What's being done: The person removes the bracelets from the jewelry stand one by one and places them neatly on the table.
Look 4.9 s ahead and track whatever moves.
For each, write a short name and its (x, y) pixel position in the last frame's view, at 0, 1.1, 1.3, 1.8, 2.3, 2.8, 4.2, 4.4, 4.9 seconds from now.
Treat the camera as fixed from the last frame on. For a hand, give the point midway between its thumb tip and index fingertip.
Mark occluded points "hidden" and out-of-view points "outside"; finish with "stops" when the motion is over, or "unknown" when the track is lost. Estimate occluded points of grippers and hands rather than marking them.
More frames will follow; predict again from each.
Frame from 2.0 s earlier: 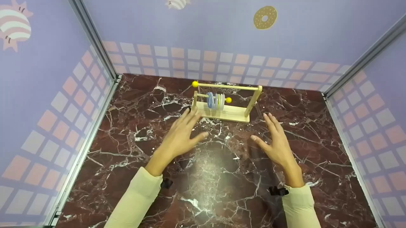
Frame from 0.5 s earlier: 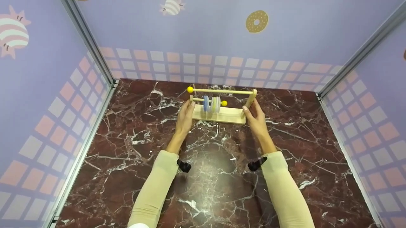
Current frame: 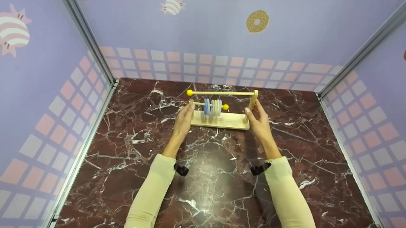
wooden jewelry stand: (223, 116) (225, 127) stops
pale pink bracelet: (220, 107) (222, 122) (222, 122) (222, 122) (222, 123) (222, 123) (229, 125) (233, 128) (227, 137)
pale white-green bracelet: (218, 107) (220, 123) stops
yellow bracelet: (215, 107) (217, 123) stops
lavender bracelet: (213, 107) (215, 122) stops
left hand: (189, 102) (192, 113) stops
right hand: (248, 101) (254, 124) (243, 127) (225, 118) (220, 119) (220, 119) (226, 120) (229, 123) (226, 134)

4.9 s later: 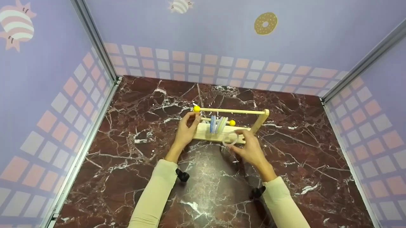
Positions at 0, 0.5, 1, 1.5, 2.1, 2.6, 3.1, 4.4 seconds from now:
pale pink bracelet: (230, 139) (220, 147) (214, 150) stops
right hand: (229, 137) (219, 144) (213, 147) (211, 148) (210, 146) (209, 147) (209, 148) (228, 130)

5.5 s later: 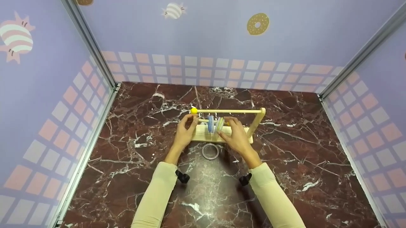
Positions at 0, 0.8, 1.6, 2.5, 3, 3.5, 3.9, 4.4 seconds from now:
pale white-green bracelet: (221, 125) (222, 126) (225, 126) (231, 131) (227, 142) (227, 149) stops
right hand: (218, 122) (220, 122) (222, 121) (229, 127) (226, 139) (227, 146) stops

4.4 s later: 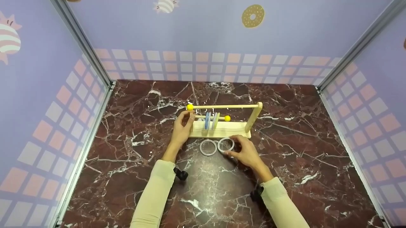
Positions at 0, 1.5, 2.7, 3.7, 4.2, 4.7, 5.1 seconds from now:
right hand: (225, 143) (224, 144) (224, 145) (222, 126) (214, 118) stops

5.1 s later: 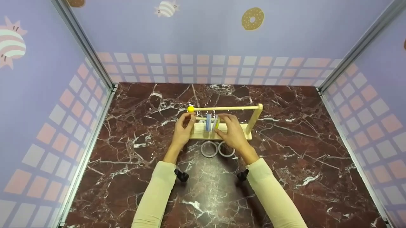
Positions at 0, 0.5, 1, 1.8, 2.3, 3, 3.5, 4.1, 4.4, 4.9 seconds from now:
yellow bracelet: (218, 124) (217, 124) (224, 124) (233, 130) (235, 136) (236, 140) (240, 144) (242, 146) stops
right hand: (214, 121) (214, 121) (221, 119) (231, 127) (235, 133) (237, 138) (240, 142) (243, 144) stops

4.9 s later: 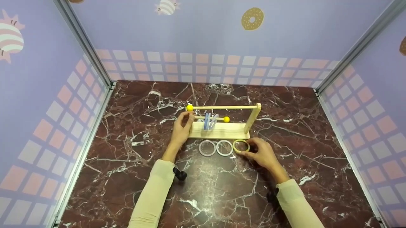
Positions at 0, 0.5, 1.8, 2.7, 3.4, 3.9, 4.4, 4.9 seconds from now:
right hand: (242, 145) (241, 146) (238, 135) (214, 128) (217, 119) (209, 121) (213, 120) (216, 120)

